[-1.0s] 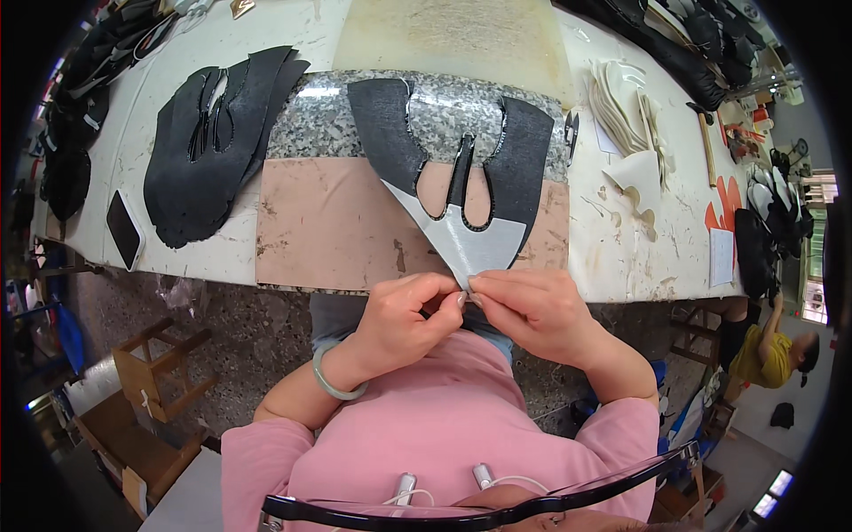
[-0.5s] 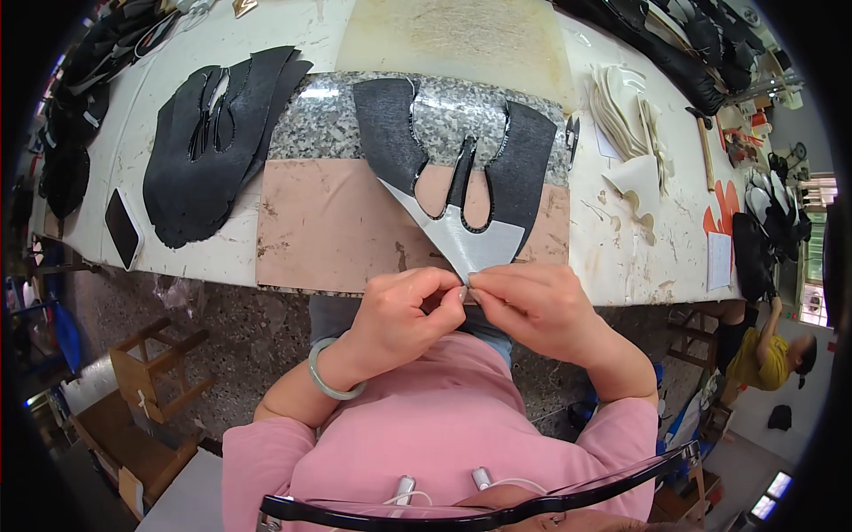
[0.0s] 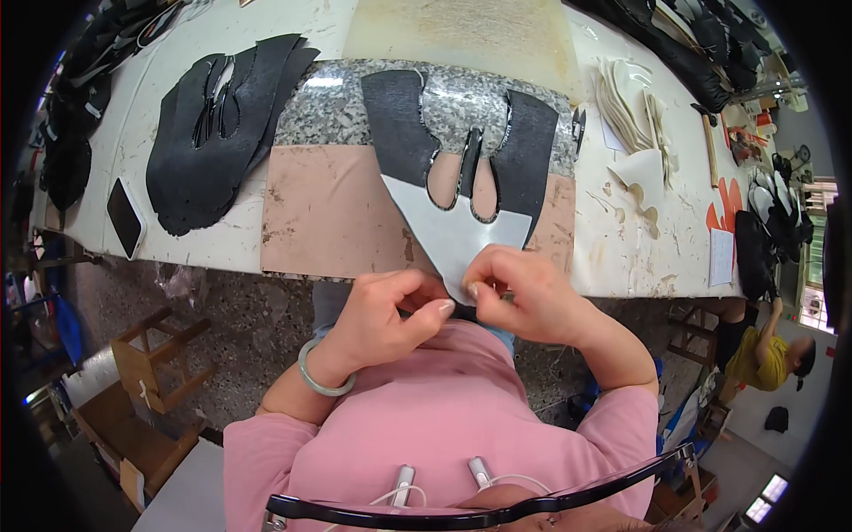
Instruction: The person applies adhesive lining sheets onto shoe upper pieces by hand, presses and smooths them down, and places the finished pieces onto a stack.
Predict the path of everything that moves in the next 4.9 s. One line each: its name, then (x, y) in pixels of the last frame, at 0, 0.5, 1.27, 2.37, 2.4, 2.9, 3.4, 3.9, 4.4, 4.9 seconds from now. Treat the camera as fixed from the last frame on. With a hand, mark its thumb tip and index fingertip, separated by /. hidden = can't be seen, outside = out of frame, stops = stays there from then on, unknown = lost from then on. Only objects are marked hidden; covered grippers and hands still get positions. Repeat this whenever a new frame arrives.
black shoe upper with pale toe lining: (461, 213) (452, 250) (441, 267) (462, 258) (460, 256) (453, 253) (456, 246) (481, 117) outside outside
left hand: (447, 304)/(439, 298) (432, 316)/(434, 320) (408, 327)/(416, 337) (437, 326)/(427, 346) (436, 326)/(427, 345) (434, 325)/(435, 342) (436, 320)/(439, 330) (407, 269)/(421, 270) (146, 207)/(168, 211) (157, 178)/(168, 179)
right hand: (477, 293)/(475, 283) (456, 325)/(465, 315) (720, 172)/(724, 182) (524, 270)/(539, 265) (544, 259)/(558, 256) (550, 299)/(560, 285) (610, 264)/(611, 254) (566, 167)/(542, 108) outside (631, 6)/(627, 7)

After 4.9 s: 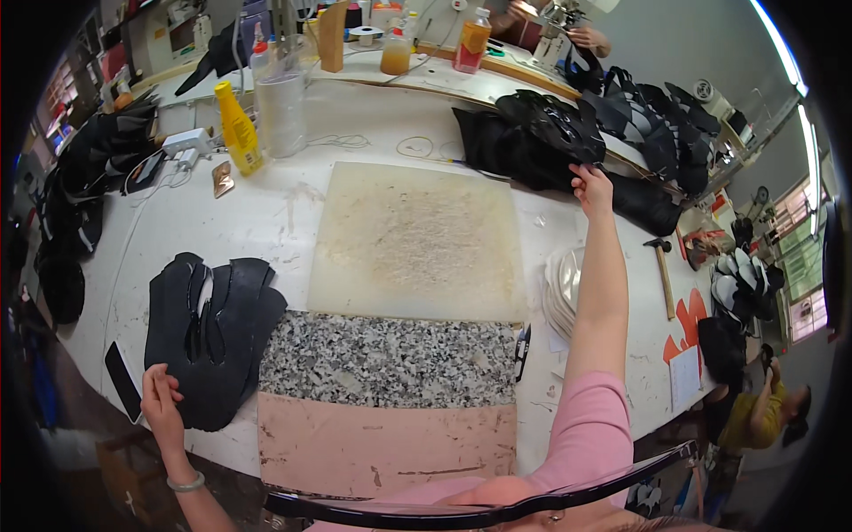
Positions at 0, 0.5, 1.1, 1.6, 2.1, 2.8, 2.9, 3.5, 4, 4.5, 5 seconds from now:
black shoe upper with pale toe lining: (552, 125) (554, 123) (552, 120) (556, 119) (566, 149) (566, 149) (566, 149) (566, 149) hidden hidden hidden
plain black shoe upper: (209, 352) (209, 352) (209, 352) (209, 352) (209, 352) (209, 352) (201, 338) (391, 442) stops
white adhesive lining sheet: (587, 364) (587, 364) (587, 364) (587, 364) (587, 364) (587, 364) (587, 364) (592, 397) (460, 510) outside (448, 504)
left hand: (156, 373)/(165, 371) (150, 384)/(159, 380) (151, 390)/(162, 388) (151, 393)/(162, 389) (213, 404)/(193, 376) (208, 404)/(203, 376) (202, 396)/(199, 372) (418, 477)/(418, 466) (449, 508)/(428, 449) (440, 521)/(446, 509) (400, 502)/(402, 490)
right hand: (581, 162)/(577, 163) (587, 156)/(584, 161) (593, 153)/(587, 152) (592, 151)/(586, 154) (565, 277)/(563, 281) (537, 490)/(530, 467) (564, 442)/(566, 421) (585, 414)/(594, 392) (473, 509)/(474, 488) (526, 497)/(525, 490) (491, 514)/(481, 449)

